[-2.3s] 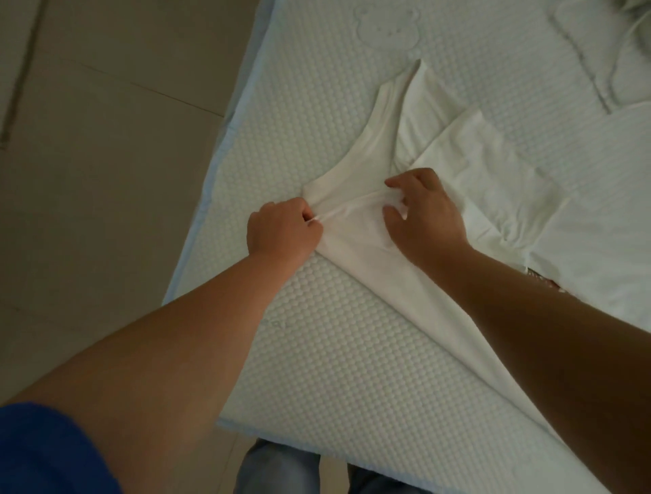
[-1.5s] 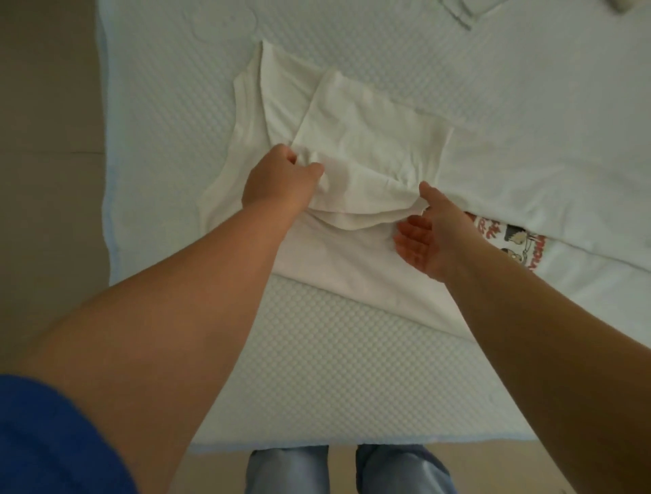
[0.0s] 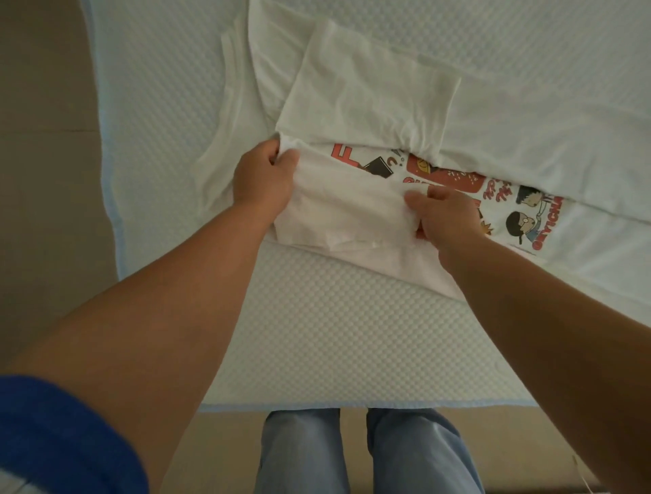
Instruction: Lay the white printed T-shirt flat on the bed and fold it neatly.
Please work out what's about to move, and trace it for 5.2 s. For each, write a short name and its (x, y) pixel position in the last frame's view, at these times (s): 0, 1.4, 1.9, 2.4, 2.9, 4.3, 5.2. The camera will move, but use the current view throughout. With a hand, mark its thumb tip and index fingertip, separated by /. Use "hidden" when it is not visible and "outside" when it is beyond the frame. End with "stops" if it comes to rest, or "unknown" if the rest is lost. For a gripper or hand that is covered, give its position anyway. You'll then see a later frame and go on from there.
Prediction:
white T-shirt with red cartoon print: (478, 188) (467, 182) (475, 190) (480, 183) (493, 174) (481, 174) (456, 171)
left hand: (292, 146)/(291, 147) (348, 141)/(335, 135) (442, 229)/(455, 209) (463, 232)/(460, 228) (485, 178)/(477, 169) (315, 153)/(278, 140) (233, 189)/(219, 193)
right hand: (406, 191)/(405, 202) (425, 171)/(422, 194) (566, 298)/(573, 283) (639, 319)/(648, 319) outside (432, 173)/(442, 160) (387, 212)/(407, 182)

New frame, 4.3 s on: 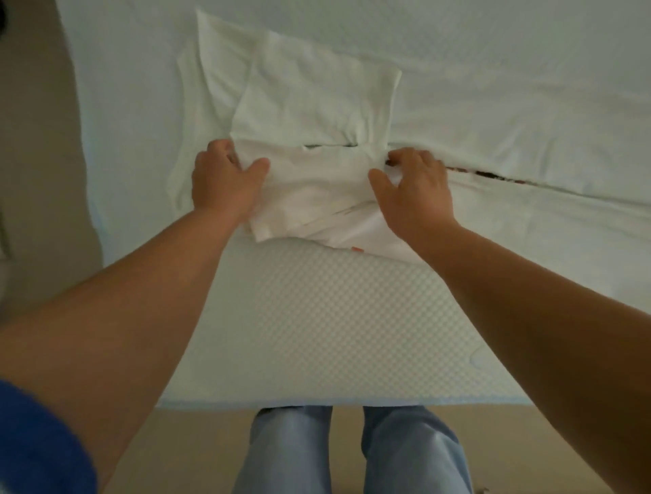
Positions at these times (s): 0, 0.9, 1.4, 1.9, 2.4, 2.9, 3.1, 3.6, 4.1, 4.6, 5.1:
white T-shirt with red cartoon print: (427, 163) (389, 160) (368, 174) (366, 186) (367, 173) (370, 172) (356, 167) (339, 177) (335, 189) (351, 201) (376, 183)
left hand: (265, 156)/(234, 147) (190, 195)/(178, 199) (171, 217)/(164, 211) (238, 226)/(221, 189) (276, 200)/(263, 151) (251, 179)/(220, 134) (245, 173)/(217, 127) (205, 214)/(187, 171) (155, 224)/(153, 234) (183, 253)/(179, 241) (429, 256)/(429, 205)
right hand: (374, 166)/(388, 152) (334, 206)/(352, 176) (333, 254)/(328, 245) (301, 216)/(312, 199) (300, 208)/(307, 158) (304, 196)/(321, 144) (291, 200)/(308, 145) (280, 254)/(288, 168) (301, 261)/(304, 255) (323, 296)/(331, 273) (537, 285)/(577, 248)

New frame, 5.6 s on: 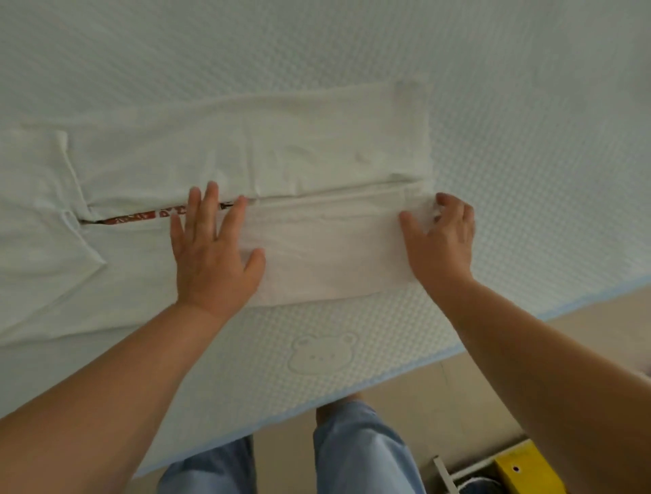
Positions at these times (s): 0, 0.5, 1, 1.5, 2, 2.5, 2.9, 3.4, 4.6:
white T-shirt with red cartoon print: (163, 214) (145, 215) (150, 211) (136, 213) outside (42, 219) (38, 221) (49, 227) (51, 225)
left hand: (255, 251)/(235, 203) (269, 216)/(263, 184) (285, 162)/(274, 100) (258, 150)/(249, 109) outside/(52, 205) (66, 209)/(66, 211) (68, 209)/(43, 199) (80, 254)/(47, 227) (158, 224)/(135, 176)
right hand: (401, 217)/(433, 197) (397, 164)/(413, 178) (412, 169)/(421, 177) (399, 164)/(413, 179) (17, 202)/(41, 198) (195, 234)/(221, 182) (208, 253)/(236, 200) (245, 255)/(255, 254) (243, 310)/(261, 254)

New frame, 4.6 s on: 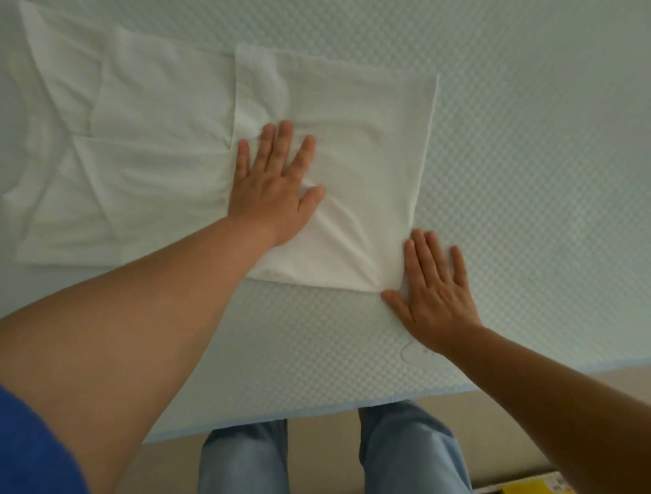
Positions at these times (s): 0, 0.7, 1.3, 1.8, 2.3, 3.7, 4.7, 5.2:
white T-shirt with red cartoon print: (229, 163) (234, 175) (61, 115) (91, 139) (123, 145) (191, 222) (191, 230) (2, 5)
left hand: (320, 186)/(308, 133) (256, 258)/(254, 195) outside outside (25, 234)/(34, 238) (83, 275)/(74, 264) (101, 290)/(96, 274) outside
right hand: (386, 289)/(412, 238) (366, 189)/(362, 186) outside (138, 279)/(120, 209) (144, 129)/(162, 63) (268, 215)/(283, 206) (252, 205)/(256, 197) outside

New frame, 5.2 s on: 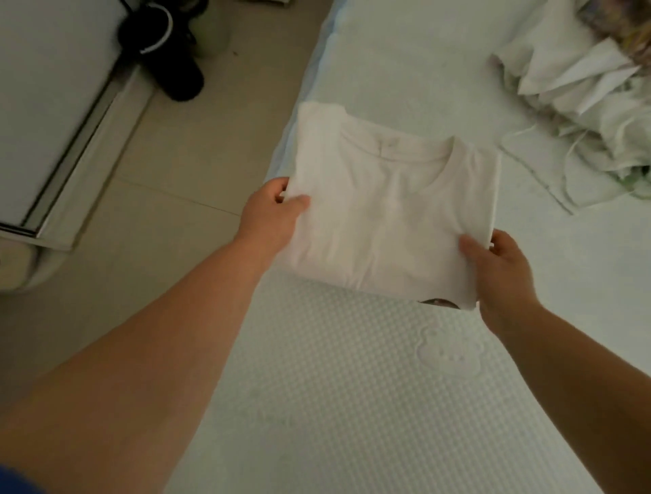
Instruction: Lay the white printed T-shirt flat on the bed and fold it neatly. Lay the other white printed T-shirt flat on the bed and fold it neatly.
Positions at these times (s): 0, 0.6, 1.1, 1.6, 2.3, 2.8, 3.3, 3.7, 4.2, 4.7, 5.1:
white T-shirt with red cartoon print: (389, 212) (364, 225) stops
white T-shirt with blonde girl print: (590, 51) (590, 51) (590, 51) outside outside hidden hidden hidden hidden hidden hidden
white striped drawstring shorts: (610, 127) (610, 127) (610, 127) (610, 127) outside hidden hidden hidden hidden hidden hidden
left hand: (308, 197)/(305, 183) (365, 286)/(342, 248) (558, 297)/(517, 244) (546, 298)/(508, 251) (597, 317)/(554, 252) unknown
right hand: (460, 234)/(466, 232) (478, 309)/(476, 301) (644, 321)/(640, 304) outside outside unknown

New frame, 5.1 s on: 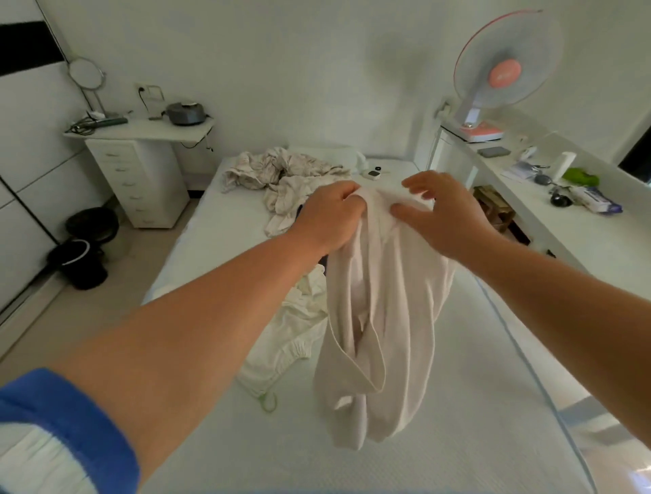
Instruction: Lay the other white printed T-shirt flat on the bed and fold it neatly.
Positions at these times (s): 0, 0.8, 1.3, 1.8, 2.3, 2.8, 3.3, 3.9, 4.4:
white T-shirt with blonde girl print: (381, 316) (355, 336) (390, 353) (403, 349) (389, 340) (369, 368) (417, 351) (593, 278) (427, 345)
left hand: (359, 193)/(371, 206) (273, 229)/(280, 239) (316, 266)/(338, 275) (328, 245)/(337, 237) (299, 258)/(306, 262) (299, 289)/(282, 301) (384, 268)/(375, 275) (543, 156)/(535, 169) (367, 270)/(371, 271)
right hand: (393, 206)/(400, 191) (449, 265)/(441, 267) (452, 244)/(452, 254) (494, 282)/(483, 275) (505, 274)/(495, 274) (469, 363)/(475, 371) (542, 322)/(541, 325) outside (455, 393)/(443, 385)

